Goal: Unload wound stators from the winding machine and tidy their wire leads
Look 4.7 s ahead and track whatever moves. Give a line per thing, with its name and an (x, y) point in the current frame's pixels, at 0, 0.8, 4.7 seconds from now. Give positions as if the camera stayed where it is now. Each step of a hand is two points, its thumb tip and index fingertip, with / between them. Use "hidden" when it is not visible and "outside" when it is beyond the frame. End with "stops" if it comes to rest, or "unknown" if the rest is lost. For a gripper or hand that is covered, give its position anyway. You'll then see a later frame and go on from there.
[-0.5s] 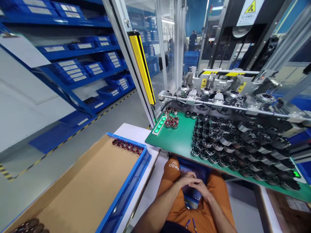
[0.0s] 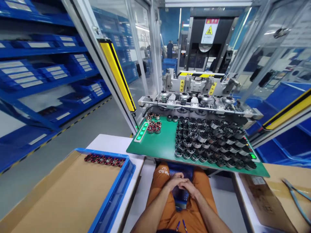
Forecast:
left hand: (186, 178)/(184, 180) (188, 175)/(185, 177) (185, 192)/(182, 191)
right hand: (176, 181)/(177, 184) (177, 177)/(178, 179) (179, 193)/(182, 194)

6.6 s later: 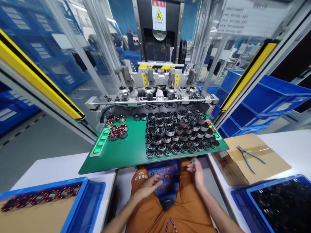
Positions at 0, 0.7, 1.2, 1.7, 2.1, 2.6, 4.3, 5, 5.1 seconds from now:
left hand: (164, 182)/(162, 180) (133, 157)/(139, 158) (99, 159)/(103, 154) (98, 159)/(101, 155) stops
right hand: (196, 160)/(191, 158) (223, 144)/(215, 138) (221, 144)/(216, 140) stops

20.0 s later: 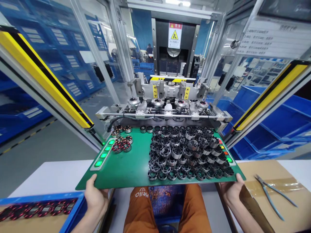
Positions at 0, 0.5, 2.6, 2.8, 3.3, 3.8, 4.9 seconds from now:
right hand: (235, 172)/(229, 163) (235, 171)/(228, 163) (235, 172)/(229, 163) (235, 172)/(229, 163) (236, 171)/(228, 163) (235, 171)/(229, 163) (232, 172)/(230, 175)

